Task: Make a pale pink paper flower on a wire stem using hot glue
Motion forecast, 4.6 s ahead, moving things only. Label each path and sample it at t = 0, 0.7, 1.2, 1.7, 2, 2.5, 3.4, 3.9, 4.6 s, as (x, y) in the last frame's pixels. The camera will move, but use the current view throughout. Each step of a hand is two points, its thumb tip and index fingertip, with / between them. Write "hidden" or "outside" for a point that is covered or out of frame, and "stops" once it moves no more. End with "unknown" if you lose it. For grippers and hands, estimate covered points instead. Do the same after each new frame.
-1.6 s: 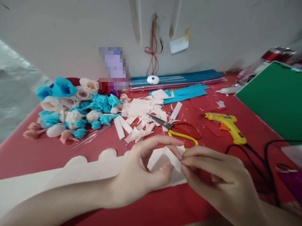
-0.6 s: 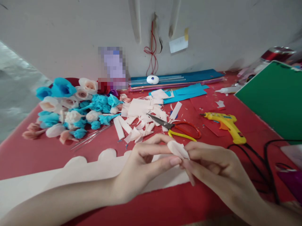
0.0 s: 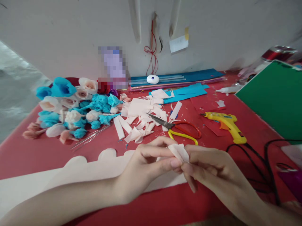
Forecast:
rolled pale pink paper bud: (179, 154) (177, 154) (174, 155) (174, 157) (175, 162) (179, 171) (177, 169) (178, 169) (175, 159)
left hand: (180, 161)/(187, 171) (180, 161)/(186, 164) (181, 163)/(182, 162) (183, 166)/(183, 161) (181, 165)/(185, 156) (181, 172)/(192, 165) (181, 170)/(188, 173) (185, 172)/(191, 175) (180, 163)/(182, 162)
right hand: (181, 164)/(193, 189) (180, 165)/(178, 182) (178, 164)/(177, 180) (179, 164)/(180, 175) (181, 164)/(175, 172) (182, 160)/(172, 165) (192, 176)/(183, 174) (193, 173)/(188, 172) (186, 164)/(182, 167)

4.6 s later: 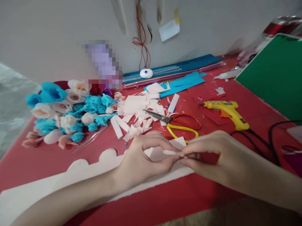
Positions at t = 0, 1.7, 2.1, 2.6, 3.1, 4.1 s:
right hand: (185, 158)/(182, 161) (188, 156)/(193, 168) (184, 156)/(190, 168) (185, 157)/(190, 172) (185, 155)/(190, 170) (182, 152)/(193, 160)

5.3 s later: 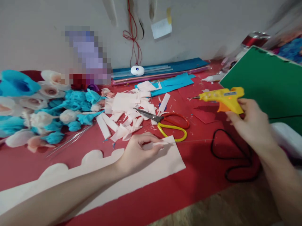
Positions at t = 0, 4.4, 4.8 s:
yellow hot glue gun: (228, 99) hidden (212, 113)

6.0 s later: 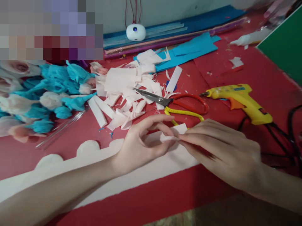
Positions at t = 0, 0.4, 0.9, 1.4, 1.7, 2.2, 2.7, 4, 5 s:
rolled pale pink paper bud: (170, 138) (170, 137) (170, 140) (172, 137) (173, 137) (174, 138) (174, 137) (181, 143) (187, 155)
left hand: (174, 142)/(177, 120) (172, 140)/(177, 120) (162, 125)/(164, 136) (158, 133)/(167, 122) (163, 138)/(171, 125) (164, 141)/(172, 127) (170, 137)/(173, 130) (176, 146)/(187, 147) (185, 159)/(192, 165)
right hand: (185, 141)/(182, 139) (184, 140)/(181, 137) (187, 141)/(183, 141) (189, 137)/(184, 137) (188, 138)/(185, 140) (186, 138)/(184, 140) (190, 138)/(189, 141) (182, 157)/(182, 167) (185, 155)/(181, 148)

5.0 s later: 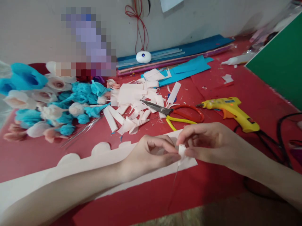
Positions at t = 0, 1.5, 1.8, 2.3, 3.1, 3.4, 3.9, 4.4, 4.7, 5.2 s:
rolled pale pink paper bud: (182, 153) (179, 147) (179, 147) (184, 150) (185, 146) (187, 148) stops
left hand: (181, 157)/(185, 159) (168, 152)/(174, 145) (169, 150)/(175, 145) (174, 153)/(184, 152) (177, 154)/(189, 150) (180, 156)/(195, 148) (179, 159)/(191, 152) (178, 158)/(190, 153) stops
right hand: (180, 152)/(177, 147) (185, 147)/(186, 145) (185, 148)/(187, 146) (185, 158)/(183, 144) (182, 152)/(182, 144) (183, 154)/(181, 148) (182, 155)/(183, 153) (183, 155)/(184, 153) (183, 153)/(186, 153) (185, 151)/(184, 154)

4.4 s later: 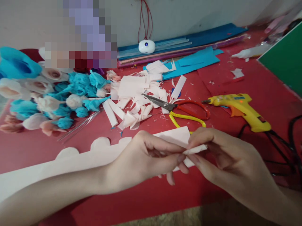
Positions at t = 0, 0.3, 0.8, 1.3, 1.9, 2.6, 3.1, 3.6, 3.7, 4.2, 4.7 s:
left hand: (183, 158)/(197, 153) (183, 159)/(198, 153) (182, 158)/(196, 152) (183, 156)/(194, 157) (184, 159)/(191, 164) (186, 157)/(194, 164) (185, 157)/(193, 165) (185, 158)/(195, 162) (185, 159)/(195, 162) (182, 160)/(193, 162) (182, 161)/(194, 164)
right hand: (189, 155)/(191, 153) (190, 153)/(192, 153) (192, 151)/(191, 154) (197, 149)/(192, 152) (195, 145)/(207, 162) (187, 154)/(190, 152) (187, 155)/(191, 154) (191, 153)/(193, 156) (192, 153)/(193, 156) (189, 154)/(193, 157) (189, 161)/(186, 150)

